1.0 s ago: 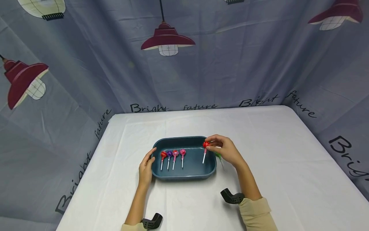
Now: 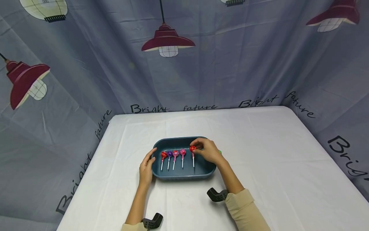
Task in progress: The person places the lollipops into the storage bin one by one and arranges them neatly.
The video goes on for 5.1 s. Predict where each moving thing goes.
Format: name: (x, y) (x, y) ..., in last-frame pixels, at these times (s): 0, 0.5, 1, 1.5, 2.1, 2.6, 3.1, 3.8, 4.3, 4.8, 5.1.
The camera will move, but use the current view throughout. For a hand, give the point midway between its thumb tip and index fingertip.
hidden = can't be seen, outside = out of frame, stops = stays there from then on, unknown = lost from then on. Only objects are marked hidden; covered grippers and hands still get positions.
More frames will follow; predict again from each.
right hand: (196, 148) (193, 148) (193, 150) (194, 150) (193, 150) (193, 143) (217, 132) (223, 148) (221, 153) (223, 153) (224, 150)

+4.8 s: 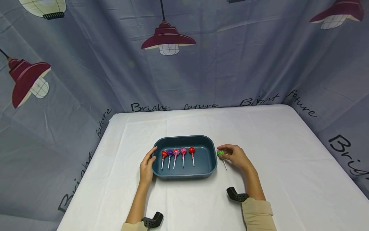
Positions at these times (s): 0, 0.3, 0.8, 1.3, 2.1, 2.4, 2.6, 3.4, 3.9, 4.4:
green lollipop: (221, 155) (222, 152) (216, 145) (203, 143) (196, 147) (195, 150) stops
right hand: (223, 152) (225, 149) (218, 142) (206, 141) (200, 143) (198, 145) (199, 146) stops

